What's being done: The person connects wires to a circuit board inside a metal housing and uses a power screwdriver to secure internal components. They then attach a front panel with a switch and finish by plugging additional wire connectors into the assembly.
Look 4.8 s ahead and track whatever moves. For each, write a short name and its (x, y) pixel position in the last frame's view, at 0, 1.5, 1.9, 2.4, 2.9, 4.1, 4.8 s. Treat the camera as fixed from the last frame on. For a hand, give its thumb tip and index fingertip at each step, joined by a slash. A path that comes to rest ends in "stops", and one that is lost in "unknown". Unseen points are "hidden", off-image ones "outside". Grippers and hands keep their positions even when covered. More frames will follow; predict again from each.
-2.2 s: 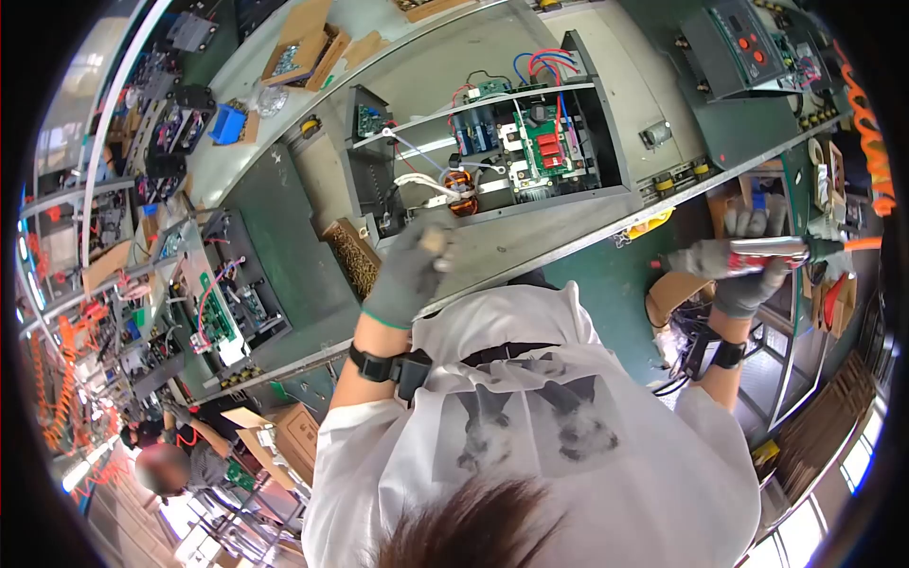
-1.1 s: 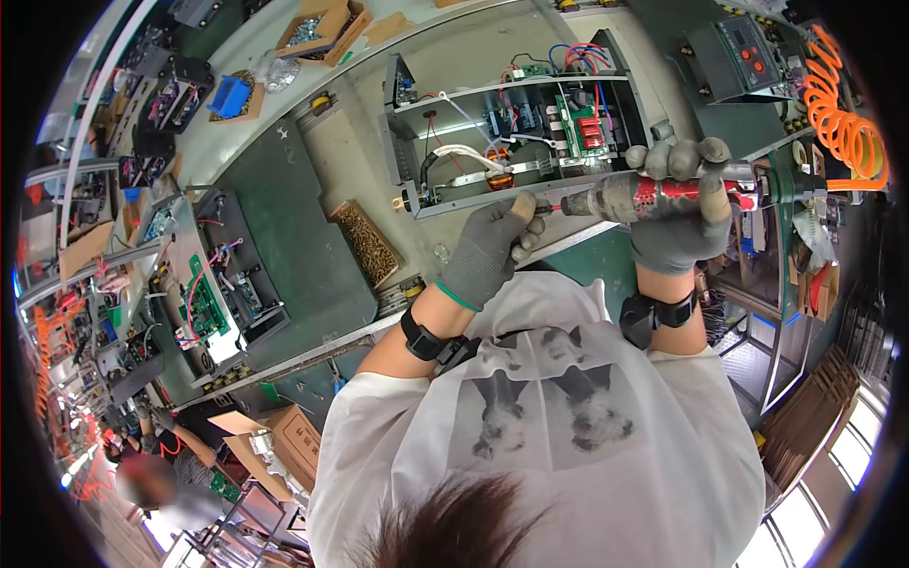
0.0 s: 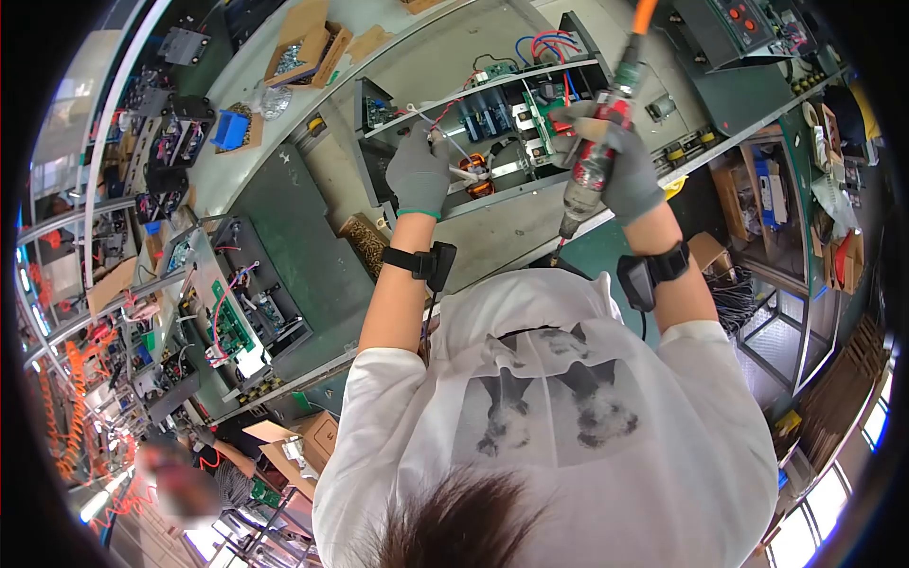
red pneumatic screwdriver: (599, 149) (430, 160) (453, 155) (436, 160) (436, 162) (465, 157) (581, 133)
long white wire with ring terminal: (453, 146) (396, 167) (402, 164) (396, 165) (397, 170) (405, 177) (432, 153)
small screw: (552, 263) (512, 240) (507, 242) (499, 244) hidden hidden (582, 253)
left hand: (438, 137)/(429, 129) (377, 144)/(370, 145) (385, 150)/(391, 157) (377, 166)/(374, 172) (367, 164)/(366, 169) (394, 175)/(381, 187) (440, 160)/(437, 156)
right hand: (590, 126)/(573, 113) (417, 159)/(418, 175) (443, 163)/(445, 163) (423, 171)/(428, 171) (428, 180)/(440, 177) (459, 177)/(451, 173) (574, 135)/(559, 129)

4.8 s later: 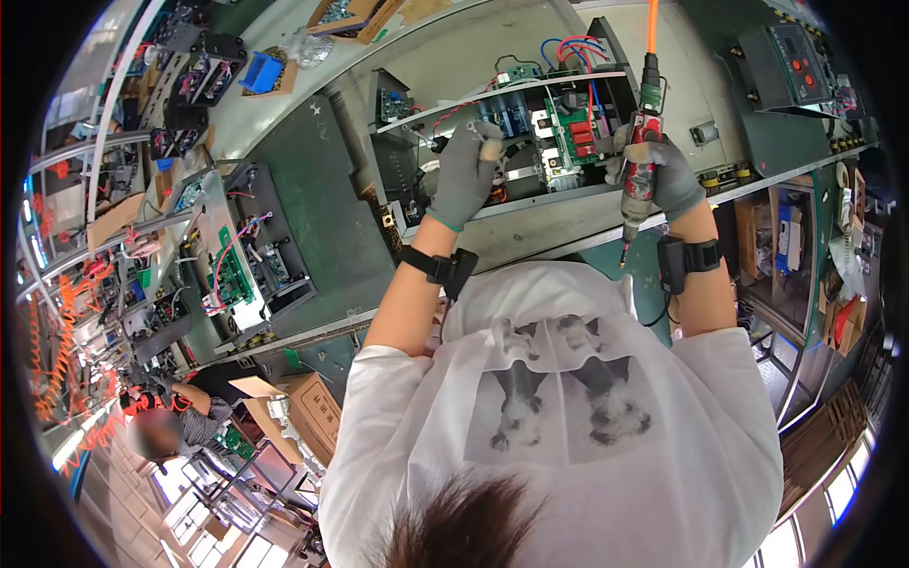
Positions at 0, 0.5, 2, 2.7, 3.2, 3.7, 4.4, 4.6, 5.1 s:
red pneumatic screwdriver: (643, 149) (650, 156) (632, 151) (632, 159) (631, 161) (635, 159) (643, 171) (636, 176) (668, 173)
long white wire with ring terminal: (487, 133) hidden (512, 151) stops
small screw: (621, 267) (603, 261) (589, 249) (591, 247) (592, 248) (588, 248) (565, 243) (561, 247) (575, 235)
left hand: (494, 143)/(490, 137) (519, 171)/(534, 154) (481, 171)/(492, 157) (529, 169)/(525, 161) (514, 150)/(507, 152) (434, 173)/(443, 162) (472, 253)/(477, 242) (463, 253)/(470, 240) (447, 213)/(444, 197)
right hand: (638, 149)/(622, 139) (656, 143)/(636, 131) (632, 143)/(614, 130) (632, 142)/(616, 130) (629, 145)/(617, 135) (641, 150)/(623, 132) (672, 150)/(653, 125) (663, 151)/(646, 127) (694, 161)/(682, 128)

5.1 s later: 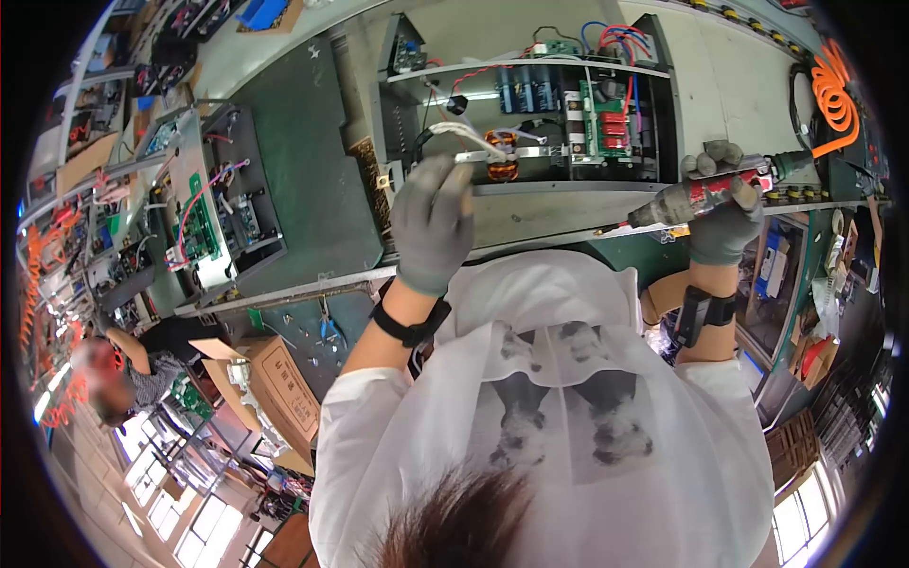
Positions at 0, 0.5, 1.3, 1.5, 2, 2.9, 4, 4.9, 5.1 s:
red pneumatic screwdriver: (707, 192) (687, 176) (674, 170) (680, 170) (674, 170) (666, 174) (651, 139) (621, 149) (604, 148)
short white wire with ring terminal: (520, 135) (527, 142) (541, 116) (557, 137) hidden hidden hidden hidden hidden
small screw: (598, 233) (590, 218) (585, 210) (589, 212) (591, 221) (587, 222) hidden hidden hidden
left hand: (462, 185)/(465, 167) (522, 131)/(518, 126) (538, 108)/(545, 119) (560, 135)/(555, 133) (534, 149)/(520, 150) (526, 155)/(528, 148) (519, 160)/(520, 156) stops
right hand: (737, 187)/(731, 151) (711, 169)/(699, 144) (692, 160)/(686, 139) (698, 163)/(692, 141) (686, 164)/(675, 141) (682, 164)/(673, 141) (629, 133)/(644, 102) (556, 155)/(569, 123) (550, 150)/(565, 121)

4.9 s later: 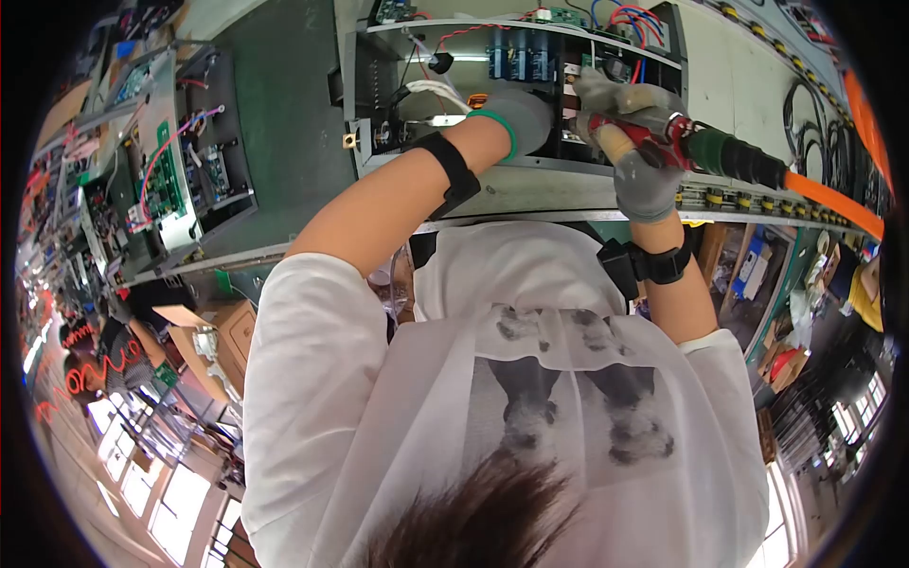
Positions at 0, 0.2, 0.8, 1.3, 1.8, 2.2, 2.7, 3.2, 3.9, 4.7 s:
red pneumatic screwdriver: (668, 139) (653, 134) (637, 136) (630, 128) (726, 198) (763, 275) (735, 256) (746, 217) (771, 171) (744, 142)
left hand: (532, 129)/(535, 124) (531, 125)/(531, 124) (530, 124)/(534, 123) (531, 125)/(534, 122) (528, 115)/(526, 115) (414, 199)/(418, 192) (429, 179)/(421, 169) (428, 189)/(423, 179) (573, 189)/(568, 155) (563, 154)/(556, 140)
right hand: (594, 131)/(617, 99) (589, 124)/(616, 96) (577, 124)/(599, 98) (574, 120)/(592, 91) (736, 203)/(778, 171) (779, 294)/(803, 257) (757, 266)/(778, 220) (754, 222)/(768, 173) (796, 196)/(808, 133) (772, 160)/(779, 98)

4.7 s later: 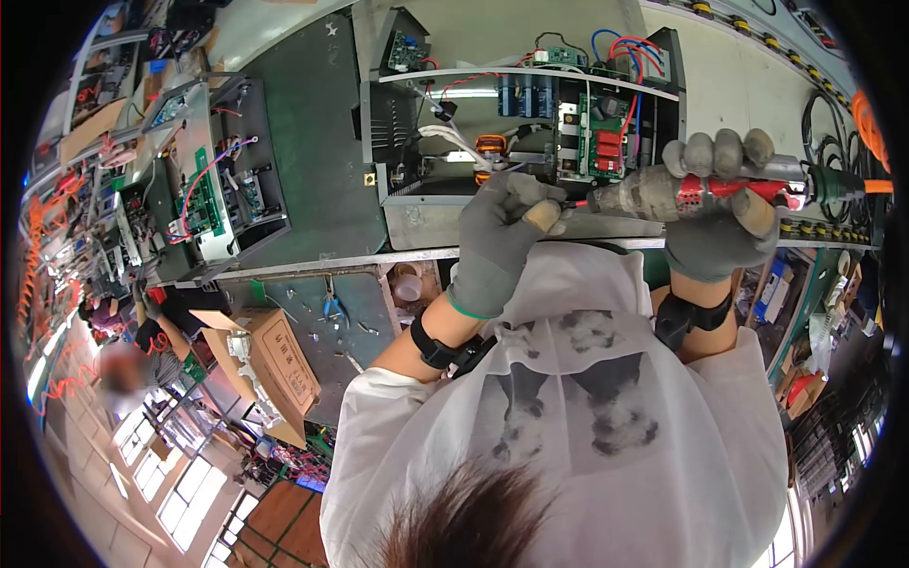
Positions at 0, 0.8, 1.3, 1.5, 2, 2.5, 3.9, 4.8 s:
red pneumatic screwdriver: (710, 192) (725, 179) (727, 179) (733, 186) (726, 187) (707, 187) (703, 102) (665, 78)
long white wire with ring terminal: (524, 132) (524, 132) (524, 147) (515, 155) (519, 133) (529, 126) (552, 125) hidden
small screw: (564, 206) (581, 191) (593, 187) (603, 189) (616, 208) (611, 216) hidden hidden
left hand: (547, 203)/(542, 190) (474, 128)/(462, 106) (506, 147)/(538, 135) (507, 150)/(519, 135) (521, 128)/(523, 126) (524, 116)/(533, 109) (544, 125)/(552, 115) (553, 114)/(559, 105)
right hand: (739, 208)/(753, 140) (755, 190)/(763, 149) (752, 187)/(758, 147) (756, 193)/(761, 151) (745, 185)/(745, 156) (731, 179)/(727, 154) (692, 99)/(706, 68) (614, 89)/(629, 60)

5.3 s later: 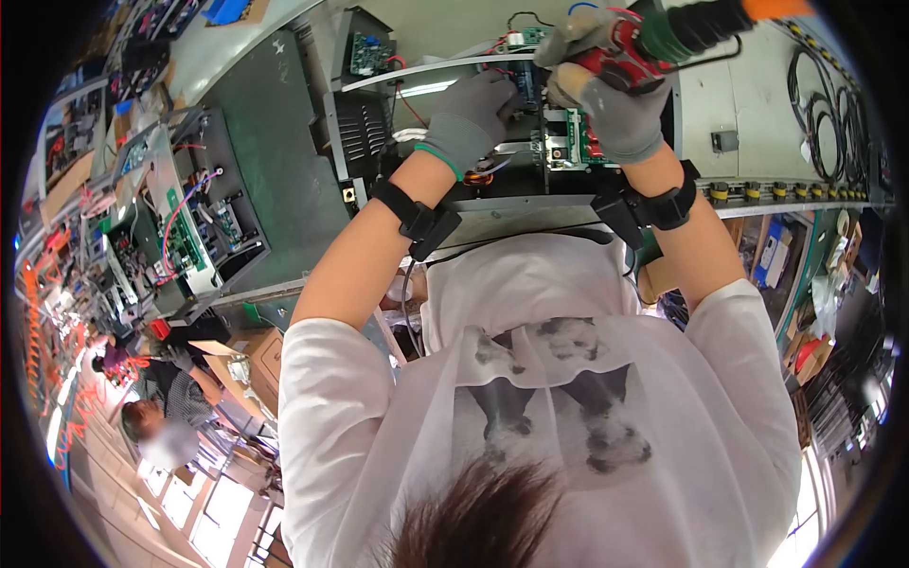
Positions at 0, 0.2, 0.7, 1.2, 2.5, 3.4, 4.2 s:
red pneumatic screwdriver: (625, 50) (622, 64) (601, 80) (595, 84) (669, 165) (654, 176) (752, 274)
left hand: (509, 107)/(507, 102) (508, 104)/(513, 90) (508, 113)/(514, 95) (514, 117)/(517, 98) (498, 142)/(489, 133) (445, 237)/(441, 223) (436, 249)/(448, 203)
right hand: (563, 77)/(571, 35) (560, 79)/(574, 35) (546, 87)/(552, 49) (540, 87)/(547, 47) (694, 178)/(658, 142) (674, 177)/(657, 140) (770, 297)/(792, 248)

